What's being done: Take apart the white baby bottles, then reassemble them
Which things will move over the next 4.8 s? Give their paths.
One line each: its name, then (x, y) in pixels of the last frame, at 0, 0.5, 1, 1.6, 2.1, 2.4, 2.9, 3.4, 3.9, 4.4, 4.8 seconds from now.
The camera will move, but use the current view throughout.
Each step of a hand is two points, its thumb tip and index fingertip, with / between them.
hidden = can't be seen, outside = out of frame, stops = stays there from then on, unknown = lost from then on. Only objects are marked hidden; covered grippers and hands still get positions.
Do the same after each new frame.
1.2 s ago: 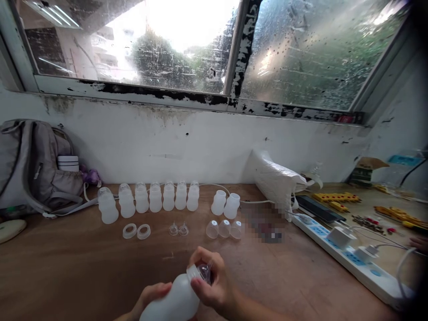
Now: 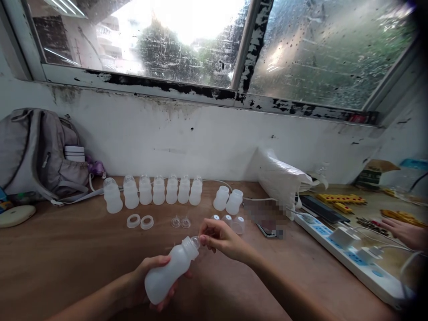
white baby bottle body: (167, 275) (167, 271) (165, 264) (171, 253) (185, 228) (203, 200) (208, 195) stops
white bottle collar ring: (190, 248) (190, 247) (189, 246) (196, 226) (197, 242) (197, 242) (197, 246) (184, 222) (177, 220) (163, 221) (155, 221)
clear silicone nipple: (197, 242) (197, 241) (196, 239) (200, 222) (197, 238) (197, 238) (197, 243) (186, 218) (180, 216) (197, 214) (196, 220)
left hand: (171, 252)/(189, 275) (172, 242)/(188, 281) (168, 236)/(182, 267) (169, 234)/(187, 244) (186, 232)/(187, 218) (194, 232)/(188, 200) (198, 260)/(198, 238) (186, 231)/(187, 218) (183, 228)/(184, 217) (161, 227)/(166, 217) (153, 226)/(157, 217)
right hand: (200, 240)/(203, 240) (201, 238)/(202, 238) (200, 238)/(202, 239) (203, 221)/(205, 224) (200, 219)/(199, 208) (209, 192)/(210, 195) (211, 189)/(212, 190) (190, 212)/(190, 208) (185, 219)/(183, 219) (198, 214)/(197, 211) (197, 223)/(196, 220)

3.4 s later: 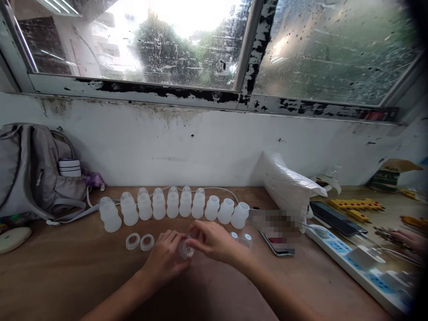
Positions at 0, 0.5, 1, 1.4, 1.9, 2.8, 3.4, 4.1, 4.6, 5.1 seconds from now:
white bottle collar ring: (186, 251) (177, 248) (163, 244) (155, 242) stops
clear silicone nipple: (187, 246) (181, 244) (199, 234) (199, 240) stops
white baby bottle body: (198, 208) (198, 208) (198, 208) (198, 208) (198, 208) (187, 259) outside (138, 316) (176, 289) (195, 269)
clear dome bottle cap: (200, 192) (200, 192) (200, 192) (200, 192) (200, 192) (207, 253) outside (276, 297) (252, 263) (261, 295)
white bottle collar ring: (199, 197) (199, 197) (199, 197) (199, 197) (199, 197) (196, 253) outside (153, 316) (189, 293) (207, 270)
clear silicone nipple: hidden hidden hidden hidden hidden (206, 260) outside (165, 316) (201, 296) (215, 273)
left hand: (188, 258)/(189, 242) (185, 258)/(186, 243) (162, 251)/(167, 238) (153, 249)/(158, 237) (154, 248)/(160, 223) (200, 287)/(193, 260) outside outside outside/(182, 300) (211, 303)/(204, 286)
right hand: (191, 238)/(192, 232) (187, 245)/(184, 246) (201, 235)/(200, 231) (200, 243)/(199, 239) (201, 208)/(201, 202) (195, 279)/(197, 254) outside (269, 309)/(264, 284) (248, 273)/(246, 253) (196, 271)/(213, 281)

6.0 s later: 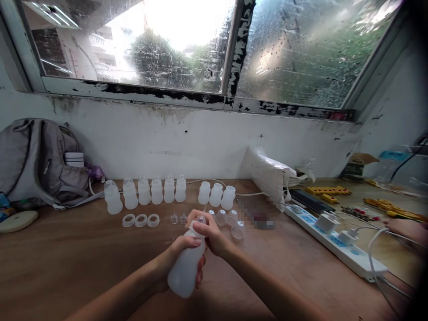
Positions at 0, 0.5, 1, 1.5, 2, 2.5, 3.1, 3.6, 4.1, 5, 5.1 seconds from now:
white baby bottle body: (185, 267) (181, 256) (184, 236) (182, 220) (191, 196) (191, 194) stops
white bottle collar ring: (197, 229) (193, 221) (199, 212) (197, 238) (197, 238) (197, 238) (196, 238) (190, 243) (190, 244) (166, 243) (149, 241)
clear silicone nipple: (201, 220) (196, 212) (203, 207) (198, 233) (198, 233) (198, 233) (196, 233) (192, 242) (192, 244) (197, 234) (197, 232)
left hand: (197, 237)/(204, 252) (195, 233)/(197, 245) (192, 230)/(191, 224) (190, 226)/(182, 209) (179, 215)/(172, 200) (170, 211)/(166, 199) (172, 219)/(177, 215) (193, 253)/(195, 236) (195, 253)/(194, 238) (168, 251)/(171, 236) (150, 246)/(153, 232)
right hand: (194, 224)/(192, 228) (203, 203)/(198, 210) (203, 205)/(204, 207) (195, 214)/(194, 207) (196, 189)/(196, 189) (193, 187)/(193, 186) (191, 223)/(197, 219) (195, 244)/(194, 244) (197, 242)/(192, 242) (199, 235)/(198, 231) (197, 233)/(196, 229)

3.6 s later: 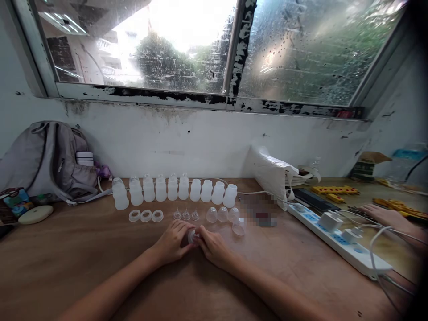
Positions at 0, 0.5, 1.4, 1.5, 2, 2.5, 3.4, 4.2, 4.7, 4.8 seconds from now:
white bottle collar ring: (192, 236) (193, 238) (170, 236) (154, 233) (128, 228) (129, 226) hidden (130, 229) stops
clear silicone nipple: (194, 235) (195, 237) (199, 228) (199, 227) stops
white baby bottle body: (184, 190) (184, 190) (184, 190) (184, 190) (184, 190) (184, 190) (186, 189) (179, 218) (190, 224) (193, 229)
clear dome bottle cap: (184, 176) (184, 176) (184, 176) (184, 176) (184, 176) (184, 176) (186, 177) (177, 201) (204, 209) (208, 213)
white bottle collar ring: (184, 181) (184, 181) (184, 181) (184, 181) (184, 181) (184, 181) (186, 181) (178, 207) (198, 214) (202, 218)
left hand: (196, 246)/(197, 230) (197, 246)/(197, 233) (172, 243)/(174, 230) (155, 238)/(158, 226) (128, 232)/(129, 222) (139, 223)/(141, 210) (189, 174)/(184, 172) (181, 210)/(177, 199) (194, 234)/(192, 222) (197, 242)/(195, 230)
right hand: (198, 238)/(196, 238) (199, 237)/(195, 236) (201, 230)/(200, 226) (200, 228)/(199, 224) (198, 224)/(197, 217) (199, 224)/(197, 217) (200, 226)/(198, 222) (200, 226)/(198, 222) (202, 214)/(202, 203) (203, 211)/(205, 207)

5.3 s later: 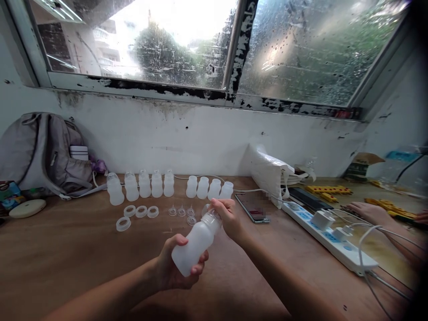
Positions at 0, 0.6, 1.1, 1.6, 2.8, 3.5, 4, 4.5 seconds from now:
white baby bottle body: (191, 250) (173, 267) (179, 259) (190, 240) (188, 252) (190, 231) (177, 222) (180, 222)
clear dome bottle cap: (212, 217) (236, 193) (223, 224) stops
white bottle collar ring: (207, 228) (199, 255) (197, 236) (195, 216) (200, 220) (205, 230) (207, 239) (209, 239)
clear silicone nipple: (211, 218) (208, 250) (203, 228) (198, 207) (204, 211) (206, 224) (208, 234) (209, 233)
left hand: (187, 240)/(200, 259) (167, 254)/(182, 278) (172, 258)/(186, 271) (199, 250)/(197, 244) (185, 253)/(200, 258) (193, 236)/(198, 228) (183, 230)/(181, 216) (184, 219)/(185, 213)
right hand: (211, 199)/(213, 217) (239, 181)/(232, 192) (219, 222)/(219, 215) (205, 203)/(196, 205) (211, 194)/(206, 205) (203, 221)/(202, 223) (214, 230)/(209, 231) (214, 231)/(210, 231)

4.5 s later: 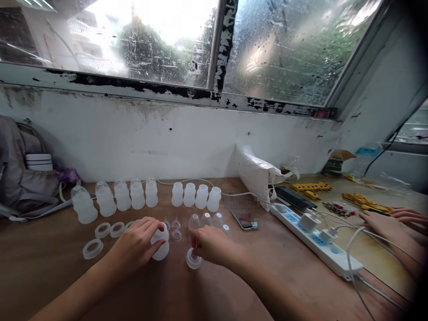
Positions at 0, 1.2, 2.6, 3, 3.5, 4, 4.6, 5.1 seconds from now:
white baby bottle body: (160, 243) (165, 188) (141, 202) stops
white bottle collar ring: (194, 259) (195, 252) (163, 277) (146, 301) (112, 250) (107, 245) hidden hidden
clear silicone nipple: (195, 252) (196, 244) (164, 272) (148, 299) (162, 241) stops
white baby bottle with cap: (151, 193) (151, 193) (151, 193) (151, 193) (151, 193) (151, 193) (147, 197) (162, 208)
left hand: (163, 242)/(165, 233) (168, 187)/(166, 187) (164, 294)/(170, 264) (144, 316)/(152, 291) (114, 255)/(115, 241) (112, 244)/(110, 228) (154, 180)/(150, 178) (158, 184)/(160, 184)
right hand: (200, 250)/(196, 249) (201, 248)/(196, 239) (171, 272)/(170, 273) (163, 291)/(158, 293) (168, 239)/(170, 232) (163, 238)/(166, 231) (179, 205)/(182, 206) (157, 230)/(156, 216)

